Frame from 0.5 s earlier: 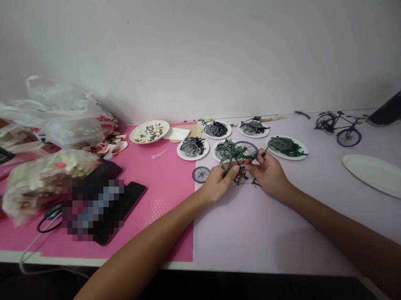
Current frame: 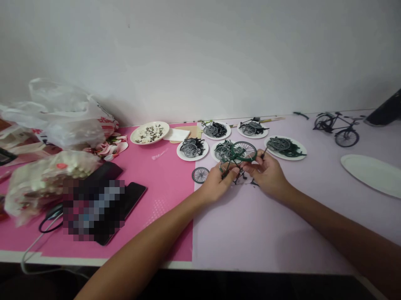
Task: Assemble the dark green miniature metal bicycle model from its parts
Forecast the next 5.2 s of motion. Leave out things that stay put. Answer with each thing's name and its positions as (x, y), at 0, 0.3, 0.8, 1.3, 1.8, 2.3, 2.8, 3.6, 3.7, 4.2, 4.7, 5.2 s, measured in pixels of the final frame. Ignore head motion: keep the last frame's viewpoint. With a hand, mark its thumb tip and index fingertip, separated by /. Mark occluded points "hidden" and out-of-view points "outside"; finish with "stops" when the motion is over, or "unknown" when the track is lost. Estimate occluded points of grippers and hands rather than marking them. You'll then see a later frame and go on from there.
dark green miniature bicycle model: (234, 156) (233, 155) (230, 154) (228, 155) (228, 155) (229, 155) (233, 156) (226, 155) (224, 154) (214, 150) (212, 152) (210, 151)
small black screwdriver: (264, 154) (261, 155) (259, 153) (258, 153) (257, 154) (254, 157) (252, 163) (266, 152) (270, 148) (263, 154) (258, 159) (258, 159)
left hand: (240, 169)/(234, 179) (238, 166)/(237, 177) (237, 163)/(240, 164) (238, 161)/(239, 166) (239, 162)/(235, 171) (240, 162)/(241, 167) (240, 165)/(235, 176) (234, 161)/(236, 161) (231, 160)/(233, 160) (222, 155)/(223, 153) (217, 152)/(219, 151) (215, 152)/(217, 151)
right hand: (242, 165)/(261, 165) (241, 165)/(258, 165) (241, 164)/(257, 165) (239, 166)/(256, 166) (237, 167)/(255, 167) (237, 169)/(253, 169) (237, 167)/(249, 169) (275, 149)/(263, 162) (274, 143)/(267, 158) (255, 155)/(255, 158) (252, 156)/(252, 156) (259, 148)/(253, 155)

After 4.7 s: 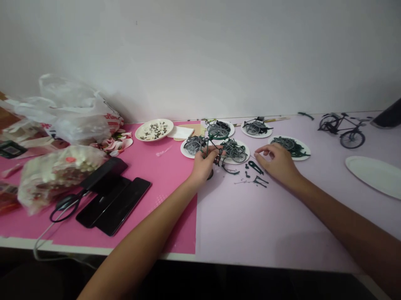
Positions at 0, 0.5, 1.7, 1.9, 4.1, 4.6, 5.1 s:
right hand: (255, 155)/(255, 155) (263, 146)/(256, 154) (240, 171)/(239, 169) (240, 172)/(239, 174) unknown

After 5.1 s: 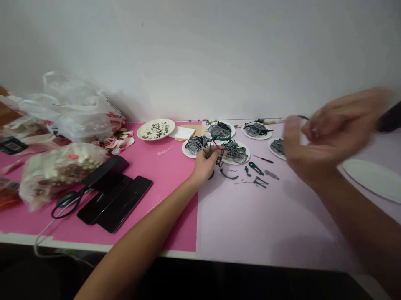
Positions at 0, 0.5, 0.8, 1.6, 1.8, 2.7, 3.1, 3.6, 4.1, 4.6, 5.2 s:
dark green miniature bicycle model: (216, 149) (215, 149) (216, 149) (219, 149) (221, 150) (231, 155) (231, 155) (234, 153) (231, 156) (230, 156) (224, 153)
dark green miniature chain guard: (256, 168) (256, 168) (255, 167) (254, 159) (245, 159) (239, 158) (239, 158) (236, 162) (238, 163) (237, 163) (232, 155)
left hand: (222, 150)/(223, 150) (221, 151)/(224, 150) (222, 151)/(224, 151) (223, 152)/(226, 152) (226, 153)/(228, 153) (238, 161)/(238, 164) (240, 160)/(236, 156) (243, 170)/(239, 160) (242, 171)/(238, 159) (242, 170)/(237, 159) (237, 163)/(231, 154)
right hand: (278, 126)/(286, 132) (249, 156)/(255, 157) (248, 166)/(253, 166) (254, 160)/(248, 158) (249, 159)/(247, 159) (239, 162)/(238, 161) (239, 163)/(238, 162) (240, 161)/(240, 159) (242, 159)/(241, 162) (242, 160)/(242, 164) (243, 172)/(242, 176)

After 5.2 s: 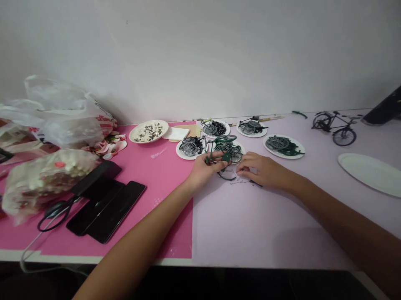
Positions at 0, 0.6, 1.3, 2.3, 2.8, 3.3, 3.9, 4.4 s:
dark green miniature bicycle model: (219, 153) (220, 154) (221, 154) (222, 154) (222, 155) (224, 156) stops
left hand: (232, 164)/(226, 154) (232, 164)/(225, 156) (233, 164)/(226, 156) (233, 164)/(226, 157) (234, 165)/(227, 158) (236, 169)/(230, 160) (236, 171)/(234, 160) (237, 170)/(234, 160)
right hand: (239, 173)/(238, 176) (246, 183)/(246, 188) (243, 180)/(247, 184) (243, 181)/(249, 186) (239, 170)/(241, 170) (237, 167)/(236, 169) (234, 165)/(236, 159) (235, 166)/(237, 159)

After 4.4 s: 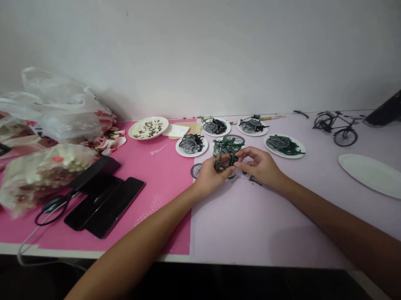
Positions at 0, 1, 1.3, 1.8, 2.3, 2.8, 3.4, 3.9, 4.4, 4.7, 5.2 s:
left hand: (237, 168)/(234, 158) (233, 171)/(232, 162) (233, 171)/(232, 162) (233, 172)/(232, 163) (232, 171)/(232, 164) (231, 171)/(231, 167) (231, 171)/(232, 166) (233, 170)/(231, 163) (233, 168)/(231, 163) (232, 168)/(231, 162) (229, 165)/(227, 158)
right hand: (235, 164)/(237, 158) (233, 167)/(236, 161) (233, 167)/(235, 161) (234, 167)/(236, 161) (233, 168)/(236, 161) (233, 168)/(236, 161) (232, 169)/(235, 162) (234, 166)/(234, 161) (233, 166)/(234, 157) (233, 164)/(235, 158) (259, 155)/(262, 157)

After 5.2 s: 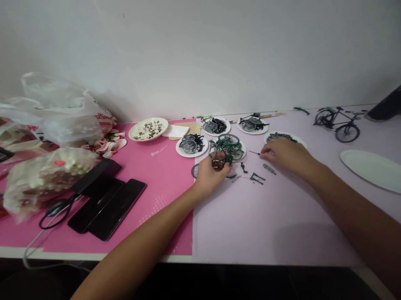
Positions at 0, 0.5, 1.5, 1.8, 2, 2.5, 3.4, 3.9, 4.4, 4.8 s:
dark green miniature bicycle model: (222, 152) (219, 150) (218, 150) (218, 149) (218, 149) (220, 149) (219, 148) (222, 149) (220, 144) (221, 143)
small black screwdriver: (259, 153) (260, 139) (236, 161) (234, 161) (233, 161) (240, 161) (241, 160) stops
left hand: (230, 164)/(227, 157) (227, 162)/(223, 155) (225, 161)/(221, 154) (224, 160)/(221, 154) (224, 159)/(221, 152) (227, 161)/(223, 153) (227, 159)/(223, 150) stops
right hand: (260, 153)/(263, 155) (261, 140)/(256, 142) (243, 163)/(233, 162) (245, 164)/(232, 164) (244, 163)/(233, 161) (240, 163)/(239, 163) (238, 162)/(239, 161) (239, 158)/(249, 172) (237, 160)/(239, 160) (238, 159)/(243, 165)

